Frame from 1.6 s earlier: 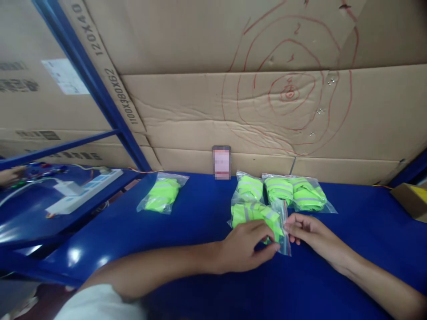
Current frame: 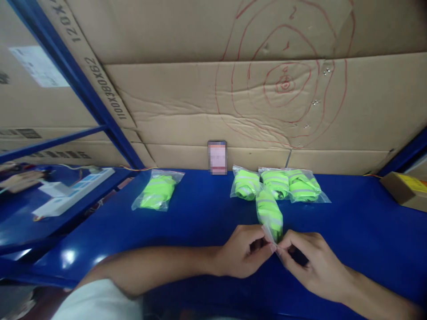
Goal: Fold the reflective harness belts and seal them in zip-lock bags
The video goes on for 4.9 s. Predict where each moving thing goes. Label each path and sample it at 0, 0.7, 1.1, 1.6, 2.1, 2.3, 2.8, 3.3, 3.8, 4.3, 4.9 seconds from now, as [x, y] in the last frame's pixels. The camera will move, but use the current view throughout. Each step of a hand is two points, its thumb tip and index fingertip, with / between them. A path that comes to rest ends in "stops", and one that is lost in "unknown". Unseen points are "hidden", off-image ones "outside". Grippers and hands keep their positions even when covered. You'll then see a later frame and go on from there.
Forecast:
clear zip-lock bag: [270, 218] [282, 225] [278, 215] [268, 233] [209, 211] [194, 211] stops
neon green reflective harness belt: [270, 214] [275, 224] [270, 216] [262, 233] [288, 192] [285, 198] [250, 220] [263, 234] [260, 241] [259, 238] [273, 256]
left hand: [278, 248]/[270, 252] [273, 255]/[262, 195] [269, 240]/[265, 199] [262, 259]/[262, 212] [204, 216]/[211, 194] [200, 205]/[201, 183] [252, 225]/[245, 204] [258, 240]/[258, 211] [259, 269]/[264, 217] [255, 246]/[257, 217] [253, 244]/[267, 230]
right hand: [278, 250]/[282, 258] [297, 202]/[295, 208] [291, 222]/[285, 200] [276, 238]/[272, 236] [309, 188]/[303, 188] [304, 190]/[299, 188] [280, 249]/[271, 219] [276, 228]/[274, 215] [269, 247]/[261, 215] [276, 225]/[273, 216] [273, 245]/[267, 224]

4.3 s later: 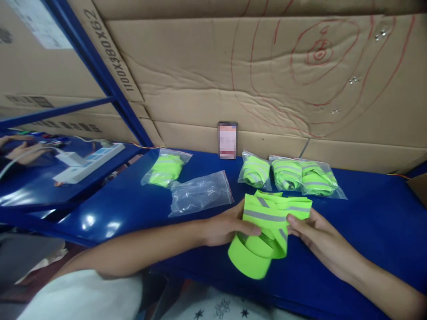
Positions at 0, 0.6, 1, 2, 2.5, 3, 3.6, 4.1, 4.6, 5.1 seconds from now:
neon green reflective harness belt: [267, 227] [282, 247] [272, 226] [293, 190] [265, 219] [288, 226] [287, 221] [280, 218] [279, 216] [278, 220]
left hand: [264, 235]/[267, 206] [263, 233]/[276, 220] [248, 225]/[265, 222] [238, 198]/[245, 174] [256, 261]/[265, 250] [258, 249]/[272, 229] [255, 228]/[255, 230] [262, 232]/[260, 229] [264, 230]/[254, 230] [263, 238]/[265, 231]
right hand: [288, 216]/[283, 207] [282, 236]/[277, 214] [302, 197]/[304, 203] [356, 175]/[367, 166] [306, 242]/[282, 217] [308, 229]/[302, 220] [321, 216]/[316, 229] [280, 252]/[273, 227] [289, 239]/[285, 226] [293, 227]/[285, 216]

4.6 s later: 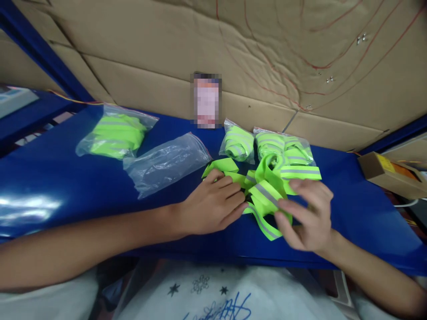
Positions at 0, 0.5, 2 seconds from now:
neon green reflective harness belt: [265, 190] [263, 193] [254, 203]
left hand: [247, 205]/[236, 205] [247, 213]/[248, 205] [239, 220]/[242, 211]
right hand: [272, 211]/[273, 200] [276, 200]/[271, 189] [258, 253]/[252, 219]

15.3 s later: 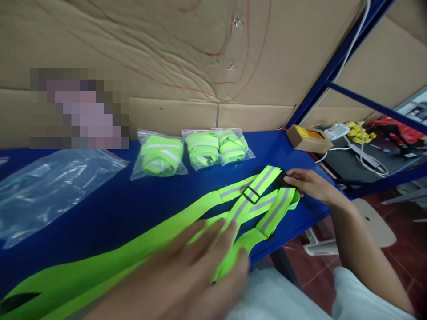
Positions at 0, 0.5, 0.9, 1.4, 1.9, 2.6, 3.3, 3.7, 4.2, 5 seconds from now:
neon green reflective harness belt: [197, 227] [191, 223] [184, 213] [195, 206] [187, 204] [195, 210] [223, 238] [229, 237] [224, 236] [215, 237]
left hand: [225, 311]/[259, 264] [209, 251]/[228, 233] [200, 226]/[212, 220] [274, 227]/[287, 194] [257, 209]/[260, 187] [260, 219]/[263, 202] [272, 210]/[269, 196] [278, 207]/[273, 184] [272, 206]/[275, 186] [269, 206]/[265, 192]
right hand: [283, 179]/[285, 180] [282, 179]/[282, 179] [283, 176]/[282, 178] [287, 171]/[284, 171] [286, 172]/[281, 171] [286, 169]/[283, 166] [279, 163]/[278, 158] [281, 162]/[278, 158] [282, 160]/[279, 156] [273, 172]/[266, 162]

